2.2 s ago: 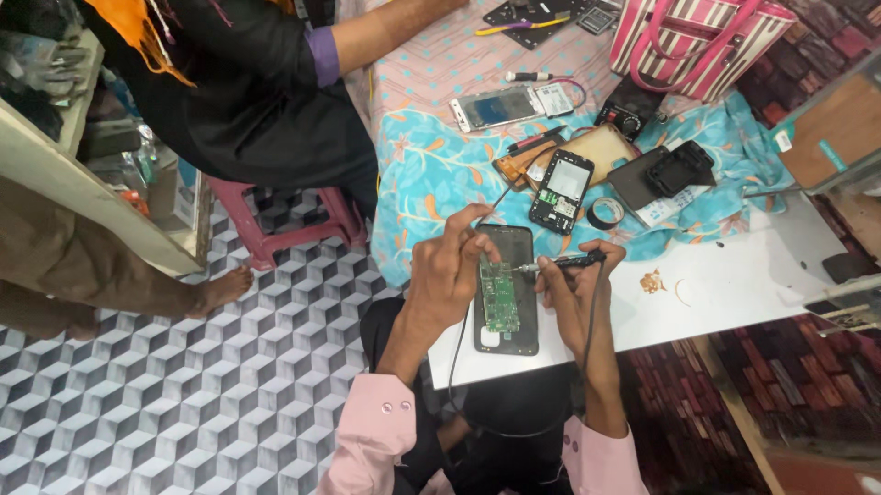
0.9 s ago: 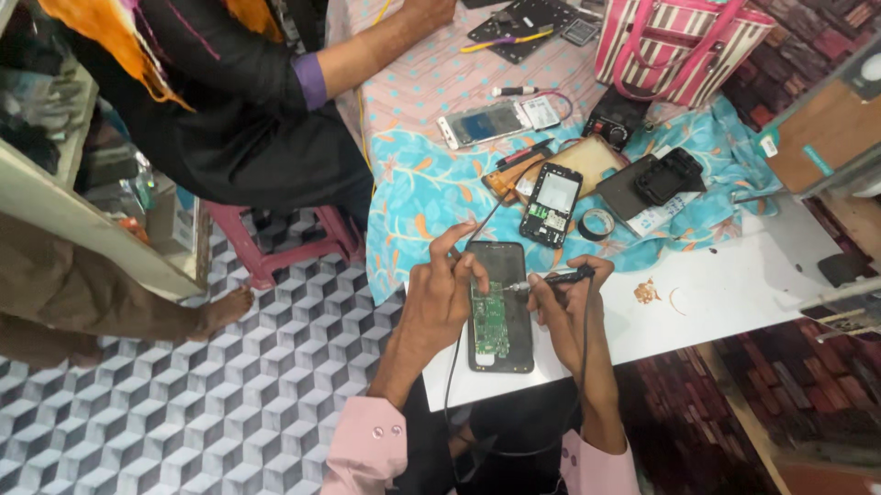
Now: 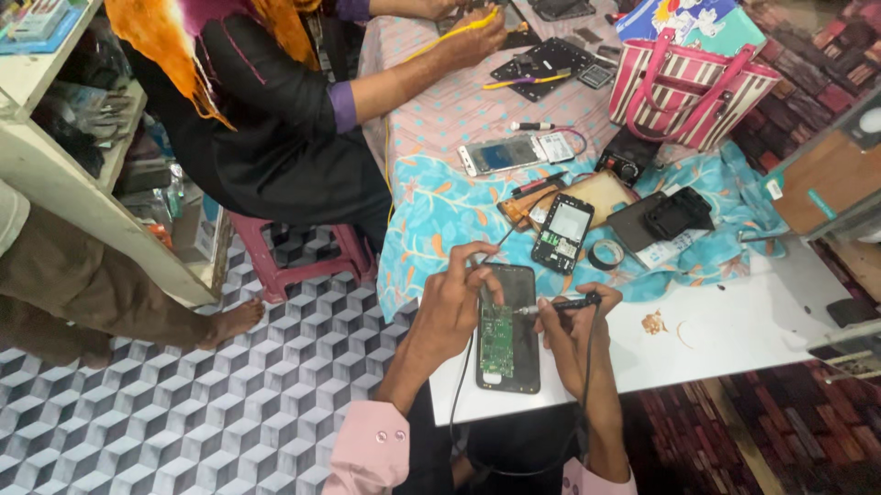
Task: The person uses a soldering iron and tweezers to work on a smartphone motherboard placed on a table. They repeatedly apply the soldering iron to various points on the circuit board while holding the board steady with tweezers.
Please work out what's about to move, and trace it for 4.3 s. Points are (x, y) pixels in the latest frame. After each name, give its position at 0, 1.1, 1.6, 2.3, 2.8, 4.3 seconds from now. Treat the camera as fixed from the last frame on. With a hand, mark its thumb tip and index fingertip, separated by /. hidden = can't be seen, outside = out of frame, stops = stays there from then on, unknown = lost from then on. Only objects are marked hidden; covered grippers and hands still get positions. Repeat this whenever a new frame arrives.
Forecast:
metal tweezers: (471, 265) (463, 282) (462, 286) (472, 272) (463, 276) (471, 267)
left hand: (483, 267)/(492, 250) (471, 281)/(469, 276) (468, 282)/(464, 276) (474, 282)/(479, 266) (471, 278)/(468, 268) (476, 272)/(485, 243)
right hand: (542, 304)/(564, 301) (545, 307)/(550, 319) (548, 304)/(579, 300) (544, 299)/(559, 297) (542, 300)/(551, 308) (537, 299)/(536, 325)

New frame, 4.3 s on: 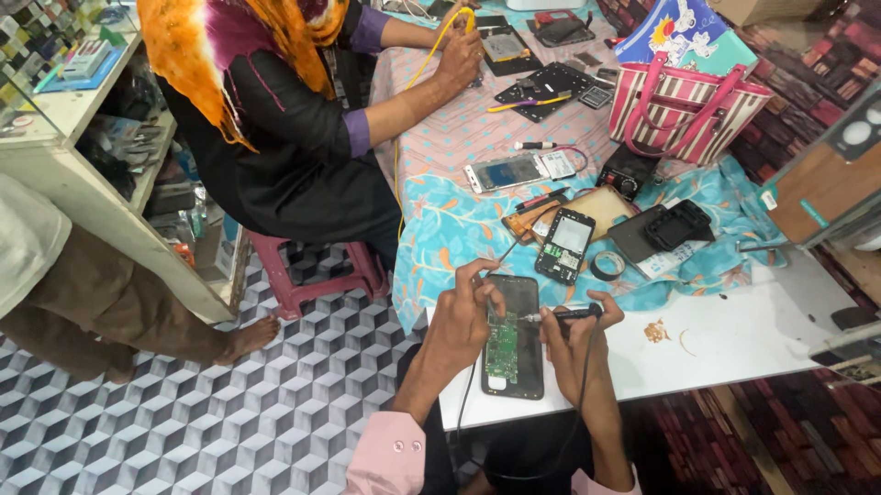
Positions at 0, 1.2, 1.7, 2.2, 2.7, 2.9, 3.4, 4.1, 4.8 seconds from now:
right hand: (542, 313)/(543, 338) (544, 313)/(551, 322) (540, 313)/(544, 332) (545, 308)/(545, 325) (548, 310)/(564, 316) (543, 308)/(550, 324) (551, 321)/(542, 315) (549, 308)/(587, 301) (543, 314)/(579, 302)

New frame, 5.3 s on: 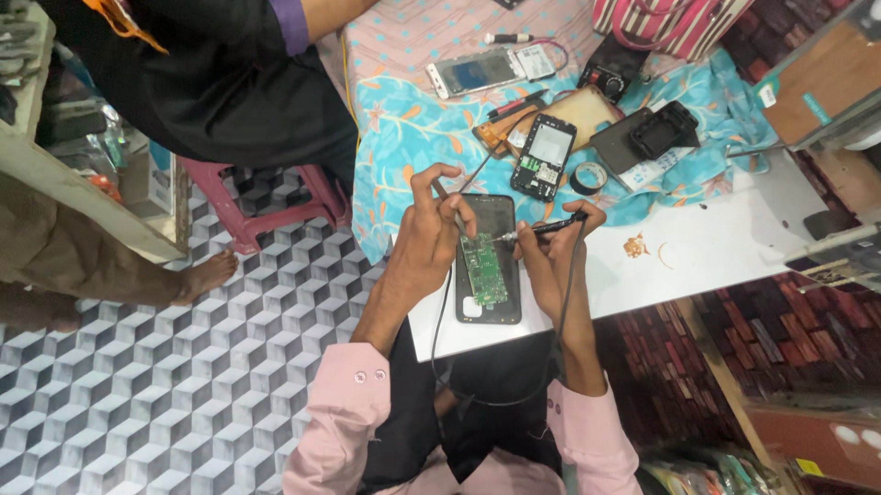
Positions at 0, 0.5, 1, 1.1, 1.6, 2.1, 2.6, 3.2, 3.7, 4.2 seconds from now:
black soldering iron: (542, 228) (564, 224) (559, 227) (560, 226) (566, 226) (564, 225) (567, 226) (563, 227) (566, 229) (559, 226)
left hand: (455, 197)/(453, 170) (458, 199)/(456, 178) (454, 205)/(454, 182) (454, 206)/(455, 183) (453, 209)/(452, 185) stops
right hand: (522, 224)/(557, 213) (543, 222)/(569, 223) (542, 220)/(574, 215) (543, 219)/(579, 206) (548, 221)/(586, 204) (545, 217)/(584, 202) (547, 218)/(582, 206) (544, 221)/(582, 203) (547, 222)/(586, 207) (539, 221)/(574, 211)

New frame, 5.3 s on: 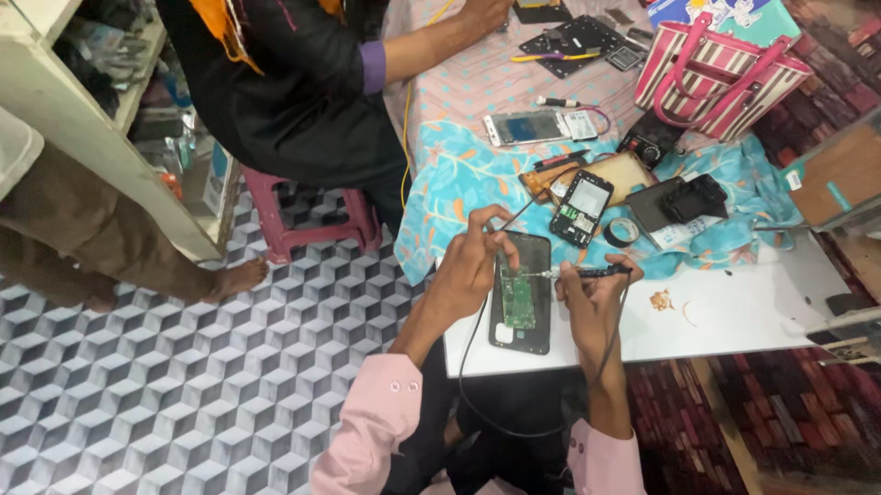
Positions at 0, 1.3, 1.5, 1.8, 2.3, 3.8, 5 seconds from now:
metal tweezers: (491, 231) (482, 233) (480, 232) (481, 234) (488, 241) (481, 250) (479, 249)
left hand: (502, 234)/(505, 215) (496, 234)/(497, 208) (492, 234)/(491, 204) (492, 236)/(488, 202) (496, 239)/(495, 214) (490, 247)/(489, 222) (485, 249)/(491, 218)
right hand: (566, 266)/(602, 258) (568, 272)/(597, 267) (567, 276)/(591, 273) (561, 278)/(577, 282) (571, 277)/(601, 272) (574, 269)/(562, 304) (557, 274)/(554, 291)

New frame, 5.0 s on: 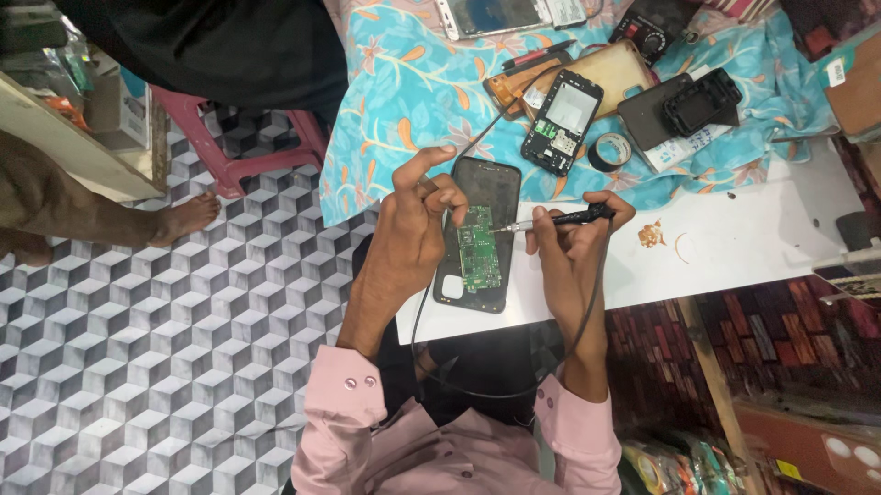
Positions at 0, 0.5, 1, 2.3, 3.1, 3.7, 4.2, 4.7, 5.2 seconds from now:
metal tweezers: (435, 190) (437, 187) (436, 187) (444, 189) (456, 229) (464, 257) (462, 230) (454, 175) (455, 170)
green circuit board: (478, 249) (479, 247) (478, 250) (474, 249) (479, 252) (482, 240) (495, 244) stops
black phone back cover: (478, 235) (478, 235) (478, 235) (478, 235) (478, 235) (490, 239) (504, 237) stops
left hand: (444, 188)/(447, 148) (448, 185)/(445, 155) (447, 186)/(444, 159) (455, 190)/(448, 159) (465, 211)/(479, 187) (443, 224)/(441, 201) (433, 197)/(430, 172) (455, 154)/(456, 129) (463, 165)/(466, 142)
right hand: (538, 211)/(535, 230) (526, 213)/(527, 232) (523, 208)/(530, 227) (519, 213)/(545, 211) (530, 216)/(570, 204) (531, 212)/(579, 197) (538, 210)/(584, 195) stops

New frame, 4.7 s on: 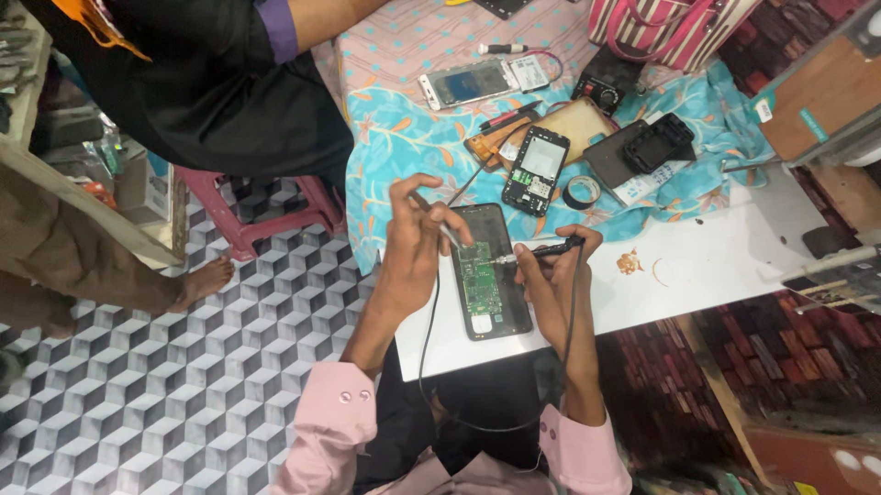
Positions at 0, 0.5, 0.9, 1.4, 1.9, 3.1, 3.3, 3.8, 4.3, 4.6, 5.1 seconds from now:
left hand: (437, 202)/(437, 181) (445, 211)/(447, 192) (451, 218)/(452, 200) (451, 219)/(450, 204) (453, 220)/(450, 207) stops

